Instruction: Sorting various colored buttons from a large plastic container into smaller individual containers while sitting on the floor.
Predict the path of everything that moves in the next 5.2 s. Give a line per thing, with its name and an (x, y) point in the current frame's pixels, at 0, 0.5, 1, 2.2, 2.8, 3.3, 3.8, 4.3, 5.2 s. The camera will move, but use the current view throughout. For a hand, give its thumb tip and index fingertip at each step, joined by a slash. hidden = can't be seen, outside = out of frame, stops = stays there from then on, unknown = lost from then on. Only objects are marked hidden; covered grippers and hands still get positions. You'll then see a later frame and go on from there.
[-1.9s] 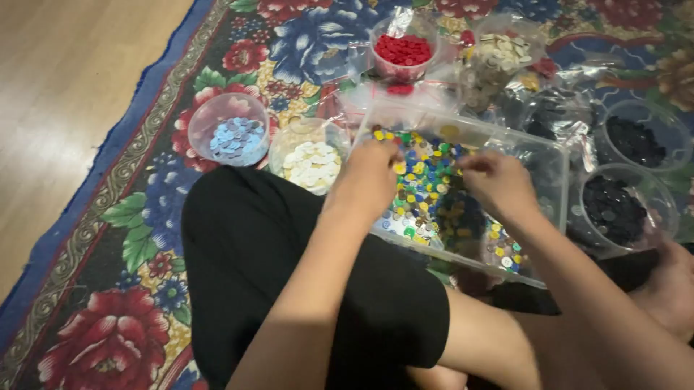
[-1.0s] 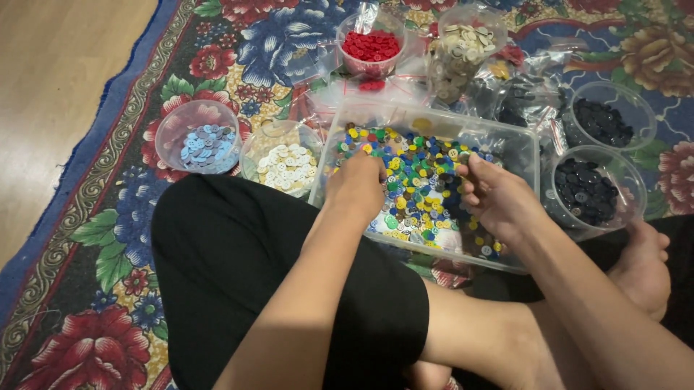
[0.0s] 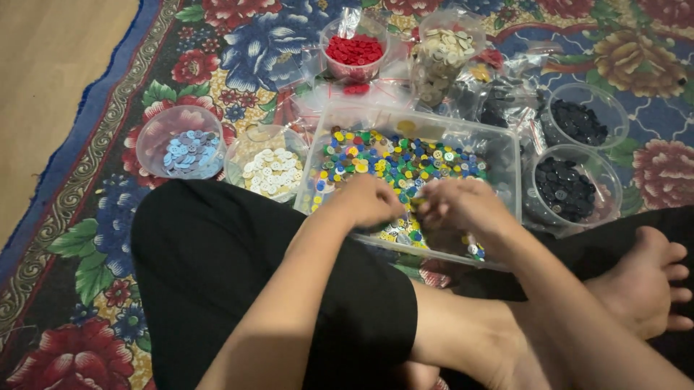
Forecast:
left hand: (394, 212)/(396, 211) (366, 191)/(364, 157) (390, 215)/(389, 226) (423, 218)/(430, 217) (408, 192)/(417, 182) (423, 205)/(425, 199) (425, 188)/(425, 193) (424, 193)/(434, 189) (469, 192)/(470, 185)
right hand: (430, 186)/(421, 191) (449, 186)/(454, 156) (448, 204)/(449, 186) (445, 251)/(446, 261) (461, 221)/(479, 206) (465, 234)/(467, 224) (472, 225)/(459, 202) (460, 231)/(471, 232) (463, 231)/(463, 228)

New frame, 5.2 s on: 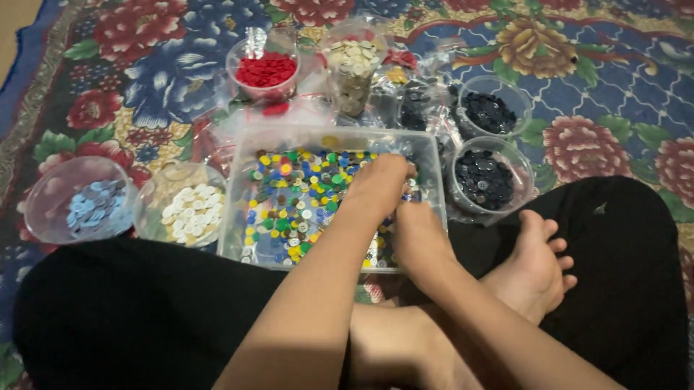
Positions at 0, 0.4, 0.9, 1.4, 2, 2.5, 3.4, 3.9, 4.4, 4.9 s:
left hand: (404, 192)/(405, 184) (405, 197)/(406, 193) (366, 172)/(374, 170) (349, 181)/(358, 181) (340, 183)/(351, 187) (369, 240)/(376, 234) (378, 246)/(385, 243) (383, 243)/(380, 242) (353, 184)/(355, 197) (337, 186)/(351, 189)
right hand: (401, 232)/(402, 228) (388, 235)/(397, 232) (407, 229)/(410, 193) (377, 236)/(392, 198) (401, 195)/(391, 188) (404, 202)/(394, 199) (388, 184)/(398, 196) (383, 184)/(393, 195) (387, 173)/(387, 185) (386, 173)/(390, 183)

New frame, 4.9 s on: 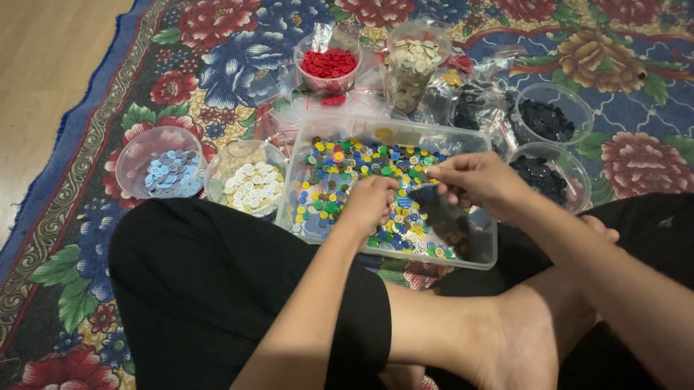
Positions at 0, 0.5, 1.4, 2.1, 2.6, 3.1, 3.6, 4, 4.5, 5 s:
left hand: (384, 180)/(396, 184) (347, 182)/(351, 168) (356, 176)/(350, 177) (379, 183)/(378, 182) (354, 202)/(355, 204) (360, 205)/(366, 209) (359, 206)/(360, 191) (355, 190)/(360, 186) (371, 219)/(370, 212) (374, 211)/(376, 214)
right hand: (435, 171)/(437, 181) (433, 211)/(424, 201) (441, 247)/(439, 241) (446, 151)/(456, 173) (417, 224)/(418, 210) (417, 228)/(405, 216) (423, 224)/(401, 201) (432, 194)/(421, 179) (422, 224)/(406, 215) (431, 252)/(426, 254)

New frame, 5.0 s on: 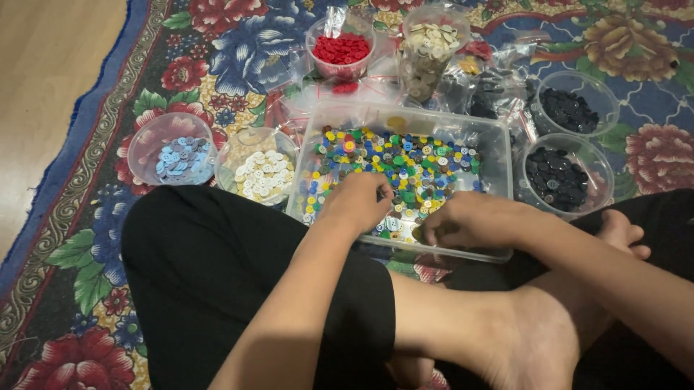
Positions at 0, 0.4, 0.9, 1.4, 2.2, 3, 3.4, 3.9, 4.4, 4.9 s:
left hand: (385, 201)/(388, 204) (412, 190)/(416, 188) (393, 152)/(400, 167) (407, 137)/(417, 147) (408, 156)/(411, 157) (423, 161)/(419, 162) (416, 158)/(417, 163) (412, 156)/(411, 156) (414, 165)/(406, 159) (412, 159)/(408, 156)
right hand: (444, 243)/(438, 245) (477, 124)/(476, 149) (456, 147)/(459, 149) (452, 156)/(459, 162) (441, 179)/(442, 173) (472, 176)/(468, 180) (419, 193)/(421, 195) (425, 184)/(422, 191) (428, 178)/(427, 185) (429, 179)/(431, 186)

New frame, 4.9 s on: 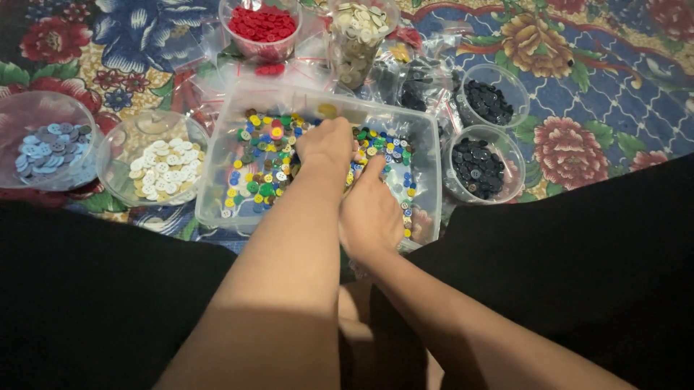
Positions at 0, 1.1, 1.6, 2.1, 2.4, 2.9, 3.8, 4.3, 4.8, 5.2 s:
clear round tub of light blue buttons: (39, 142) (39, 142) (39, 142) (39, 142) (39, 142) (39, 142) (39, 142) (17, 151) (15, 138) (97, 131)
clear round tub of white buttons: (154, 159) (154, 159) (154, 159) (154, 159) (164, 144) (160, 140) (152, 143) (188, 148) stops
small handful of white buttons: hidden (352, 124) (345, 142) hidden hidden hidden hidden hidden hidden hidden
left hand: (347, 151)/(343, 147) (348, 119)/(338, 135) (339, 102)/(360, 116) (246, 108)/(218, 71) (238, 145)/(221, 135) (230, 142)/(221, 134) (193, 136)/(193, 133) outside outside (70, 178)/(62, 183)
right hand: (363, 172)/(366, 178) (386, 175)/(379, 184) (409, 146)/(410, 168) (403, 159)/(411, 149) (403, 156)/(410, 153) (402, 163)/(411, 156) (293, 114)/(298, 120) (65, 118)/(62, 127) (97, 50)/(94, 83) (335, 104)/(338, 128)

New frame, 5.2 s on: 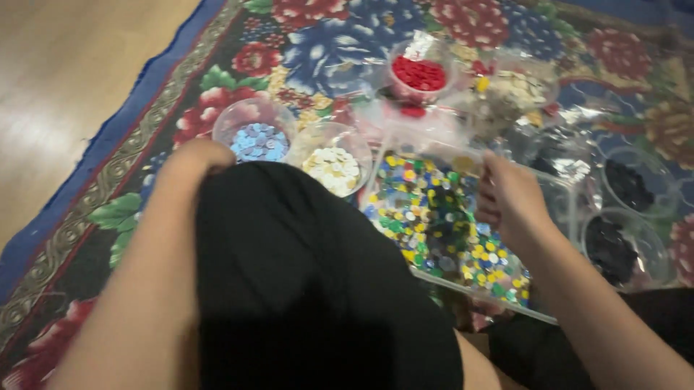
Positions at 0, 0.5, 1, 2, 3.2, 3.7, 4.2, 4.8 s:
clear round tub of light blue buttons: (255, 133) (286, 111) (337, 102) (365, 108) stops
left hand: (224, 166)/(213, 168) (256, 134)/(255, 143) (307, 122)/(299, 124) (427, 203)/(421, 190) (413, 221)/(416, 217) (422, 215)/(411, 220) (455, 201)/(452, 202) (445, 175)/(445, 192)
right hand: (483, 156)/(482, 179) (520, 233)/(508, 263) (510, 237)/(502, 264) (523, 231)/(514, 250) (467, 228)/(464, 223) (479, 237)/(478, 228) (529, 195)/(509, 210) (501, 222)/(499, 208)

